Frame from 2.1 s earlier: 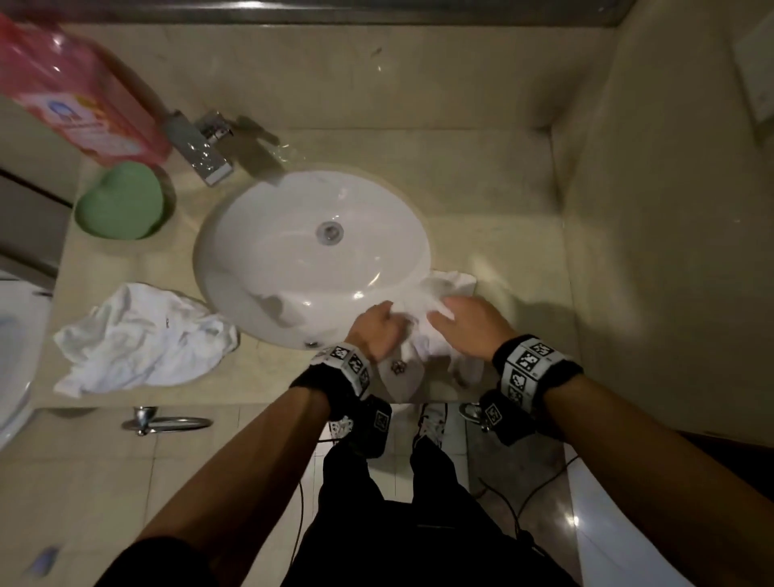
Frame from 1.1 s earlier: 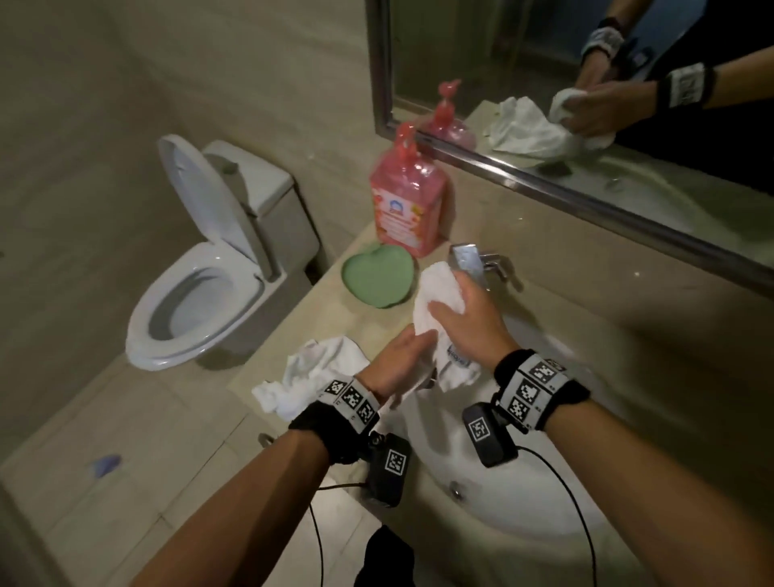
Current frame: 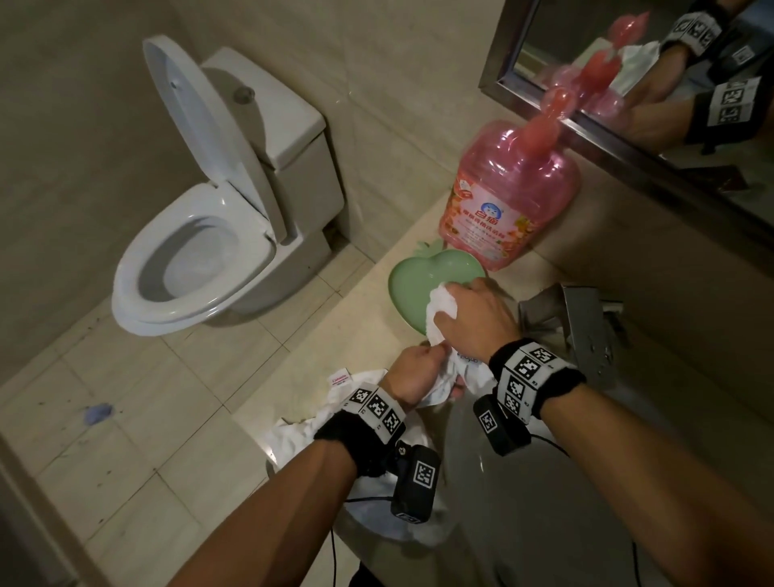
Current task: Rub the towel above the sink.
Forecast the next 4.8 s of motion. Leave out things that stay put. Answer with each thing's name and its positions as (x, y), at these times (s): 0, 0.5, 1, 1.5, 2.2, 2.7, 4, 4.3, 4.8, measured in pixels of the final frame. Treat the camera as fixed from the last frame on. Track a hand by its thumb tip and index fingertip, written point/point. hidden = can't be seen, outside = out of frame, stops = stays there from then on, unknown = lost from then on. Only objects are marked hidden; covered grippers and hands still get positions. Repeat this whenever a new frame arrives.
white towel with small emblem: (450, 345) (471, 344) (551, 444) (622, 553) outside (720, 558) (735, 480) (751, 505) (753, 535)
left hand: (447, 347)/(451, 368) (460, 343)/(454, 379) (520, 411)/(529, 402) (647, 467)/(679, 456) (754, 471)/(719, 483) outside (772, 405)/(770, 442) outside (698, 518)/(663, 497)
right hand: (440, 313)/(444, 287) (464, 340)/(481, 304) (543, 502)/(571, 454) outside/(679, 570) outside outside/(734, 470) outside/(724, 454) outside/(741, 453) outside

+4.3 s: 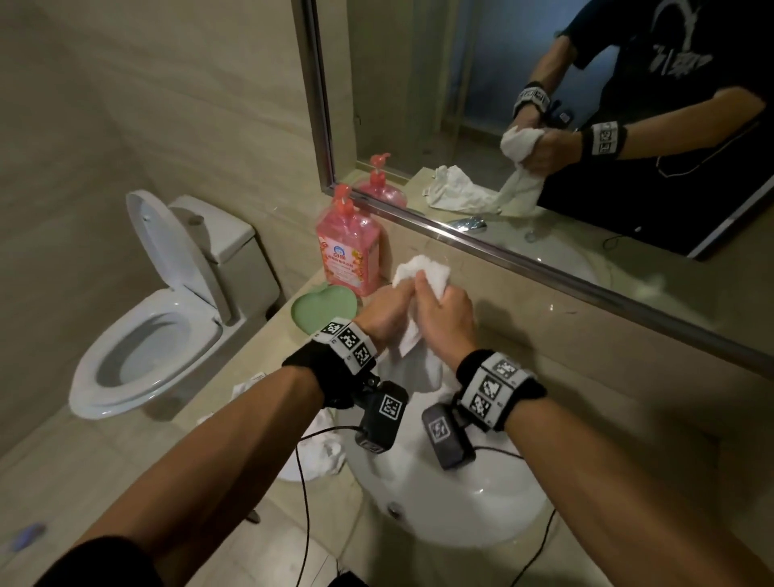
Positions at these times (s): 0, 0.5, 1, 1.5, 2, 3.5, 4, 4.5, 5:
white towel with small emblem: (415, 323) (416, 334) (420, 319) (410, 324) (406, 300) (398, 297) (389, 327) (378, 343) (396, 351)
left hand: (421, 280)/(430, 301) (382, 324)/(378, 327) (415, 271)/(423, 314) (371, 336)/(366, 325) (401, 259)/(412, 298) (397, 270)/(407, 301) (364, 340)/(352, 299) (375, 283)/(373, 300) (388, 272)/(397, 289)
right hand: (419, 275)/(414, 306) (436, 335)/(459, 338) (430, 260)/(423, 292) (420, 332)/(433, 311) (402, 271)/(400, 300) (401, 273)/(396, 304) (411, 359)/(409, 315) (392, 350)/(411, 340) (391, 286)/(395, 306)

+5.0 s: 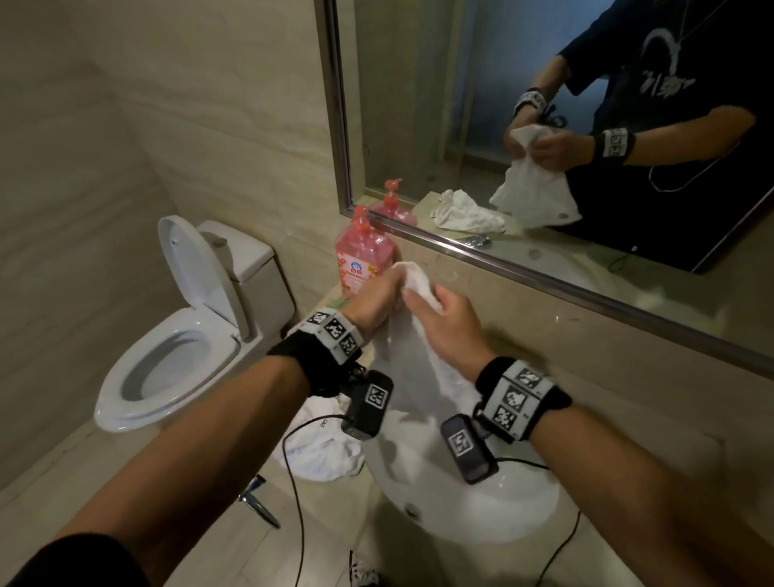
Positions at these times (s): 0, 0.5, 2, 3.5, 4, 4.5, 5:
white towel with small emblem: (415, 347) (428, 346) (431, 360) (405, 326) (415, 331) (411, 343) (414, 315)
left hand: (407, 277)/(415, 292) (441, 318)/(438, 330) (390, 342)/(377, 336) (394, 279)/(400, 305) (426, 306)/(425, 318) (388, 346)/(379, 338) (405, 292)/(421, 309)
right hand: (410, 290)/(413, 307) (431, 275)/(435, 307) (440, 355)/(459, 350) (409, 308)/(416, 312) (417, 281)/(420, 306) (441, 354)/(447, 355) (412, 302)/(412, 316)

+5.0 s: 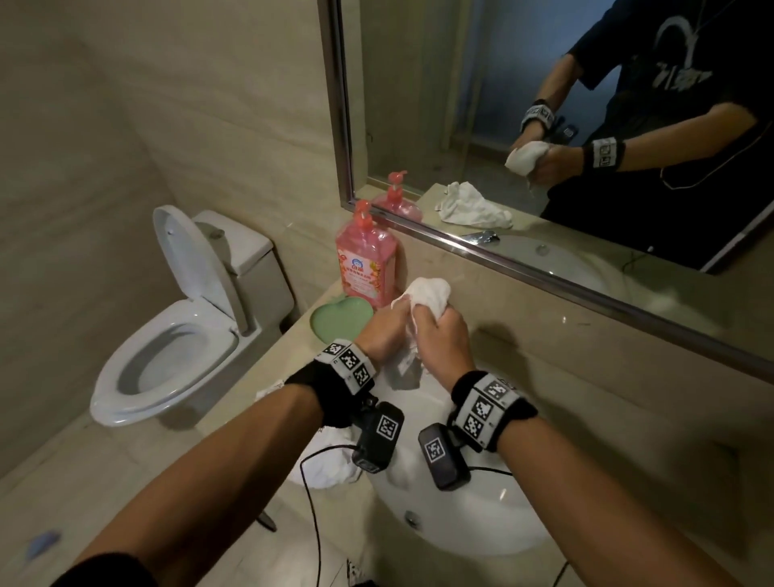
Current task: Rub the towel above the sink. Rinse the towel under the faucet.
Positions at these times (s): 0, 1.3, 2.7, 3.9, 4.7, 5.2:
white towel with small emblem: (418, 321) (433, 379) (406, 372) (422, 376) (412, 372) (442, 379)
left hand: (409, 296)/(426, 314) (413, 357)/(411, 362) (390, 348)/(387, 354) (410, 353)/(408, 361) (404, 358)/(401, 356) (438, 351)/(437, 356)
right hand: (416, 306)/(416, 321) (451, 362)/(449, 353) (410, 350)/(408, 355) (418, 360)/(420, 364) (410, 355)/(405, 354) (432, 364)/(443, 377)

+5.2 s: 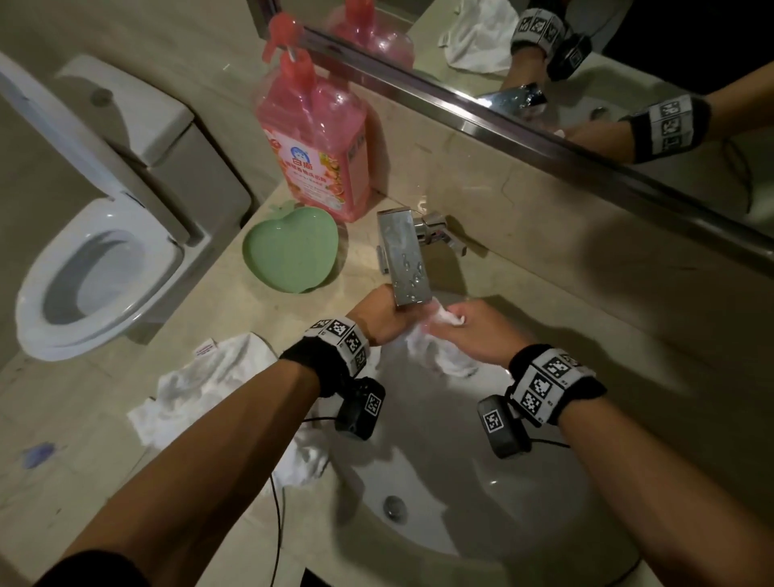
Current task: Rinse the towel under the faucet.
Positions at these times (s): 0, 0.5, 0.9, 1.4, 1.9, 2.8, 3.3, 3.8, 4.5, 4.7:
white towel with small emblem: (438, 344) (423, 337) (409, 329) (442, 330) (406, 337) (435, 323) (431, 321) (441, 317) (407, 345) (429, 332)
left hand: (434, 304)/(432, 306) (392, 298)/(394, 312) (383, 307)/(375, 312) (427, 310)/(431, 299) (390, 304)/(386, 303) (397, 302)/(416, 306) (390, 322)/(398, 323) (405, 308)/(412, 307) (407, 314)/(399, 295) (426, 315)/(434, 306)
right hand: (423, 324)/(440, 338) (417, 326)/(423, 313) (423, 301)/(414, 296) (450, 305)/(441, 309) (400, 310)/(395, 304) (430, 319)/(430, 298) (436, 286)/(437, 300) (447, 298)/(447, 294) (410, 327)/(406, 322) (441, 292)/(431, 293)

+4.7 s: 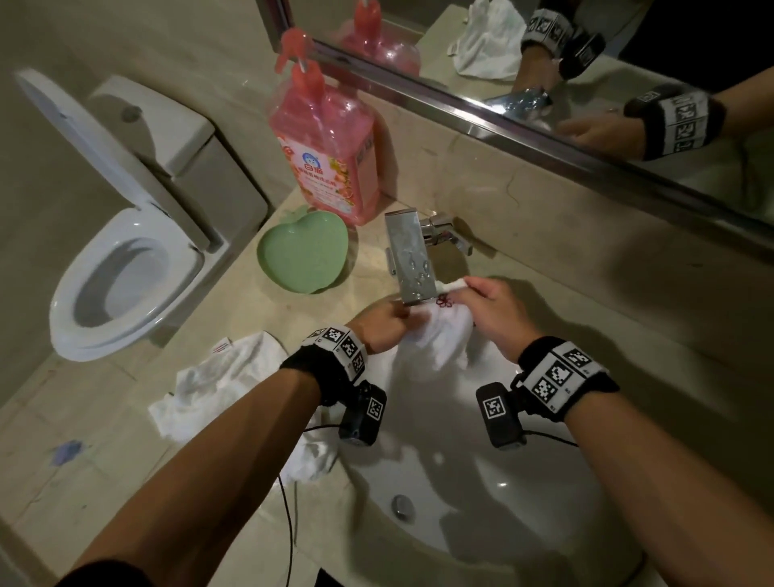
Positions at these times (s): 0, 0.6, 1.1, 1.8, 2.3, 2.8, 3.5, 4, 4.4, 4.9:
white towel with small emblem: (435, 330) (428, 330) (464, 298) (420, 346) (426, 344) (429, 348) (430, 355) (459, 332) (423, 330) (382, 339)
left hand: (432, 314)/(440, 305) (423, 318)/(438, 307) (405, 296)/(411, 305) (400, 311)/(399, 334) (421, 327)/(426, 330) (396, 339)/(411, 328) (403, 337)/(393, 340) (432, 299)/(437, 299) (395, 288)/(397, 301) (383, 310)/(368, 309)
right hand: (447, 291)/(437, 291) (428, 309)/(424, 312) (485, 256)/(477, 257) (420, 326)/(438, 325) (428, 348)/(432, 327) (459, 341)/(448, 338) (481, 328)/(473, 323) (500, 307)/(489, 300) (460, 301)/(451, 310) (405, 304)/(403, 304)

